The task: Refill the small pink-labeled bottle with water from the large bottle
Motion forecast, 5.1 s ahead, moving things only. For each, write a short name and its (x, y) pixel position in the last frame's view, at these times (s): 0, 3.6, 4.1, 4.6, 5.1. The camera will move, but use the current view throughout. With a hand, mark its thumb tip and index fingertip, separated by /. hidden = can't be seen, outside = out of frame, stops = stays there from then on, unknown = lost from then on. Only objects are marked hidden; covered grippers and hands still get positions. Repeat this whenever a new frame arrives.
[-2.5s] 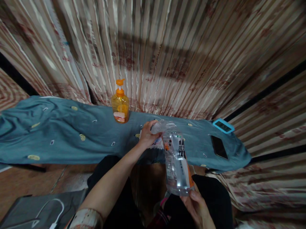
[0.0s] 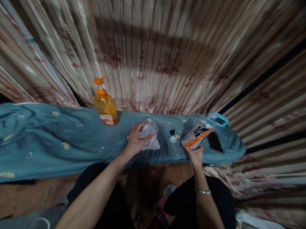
large clear bottle with orange and white label: (198, 133) hidden (97, 133) stops
black bottle cap: (173, 132) (173, 132) (173, 132) (169, 121) (162, 123)

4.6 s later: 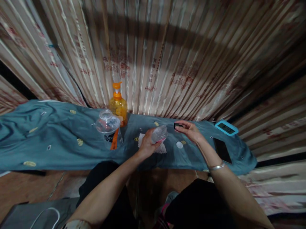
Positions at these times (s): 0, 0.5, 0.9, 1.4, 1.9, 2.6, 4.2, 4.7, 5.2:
small pink-labeled bottle: (158, 135) (159, 136) (158, 136) (159, 135) (158, 136) (158, 136) (158, 135) (155, 136) (151, 134)
black bottle cap: (177, 126) (170, 127) (163, 129) (163, 127) (162, 128) (163, 128) (162, 127) (159, 125) (153, 121)
white tissue: (153, 144) (153, 144) (153, 144) (153, 144) (153, 144) (153, 144) (153, 144) (154, 146) (159, 146)
left hand: (161, 141)/(158, 130) (161, 142)/(158, 131) (161, 142)/(158, 131) (161, 141)/(158, 130) (163, 140)/(158, 131) (162, 141)/(159, 131) (161, 140)/(157, 131) (159, 139)/(155, 129) (155, 135)/(150, 126)

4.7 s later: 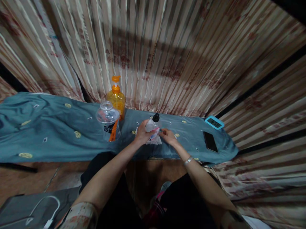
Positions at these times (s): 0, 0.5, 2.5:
black bottle cap: (156, 118) (150, 114) (155, 119)
white tissue: (151, 138) (155, 138) (156, 122)
right hand: (157, 133)/(158, 131) (157, 133)/(158, 133) (149, 114)/(150, 118)

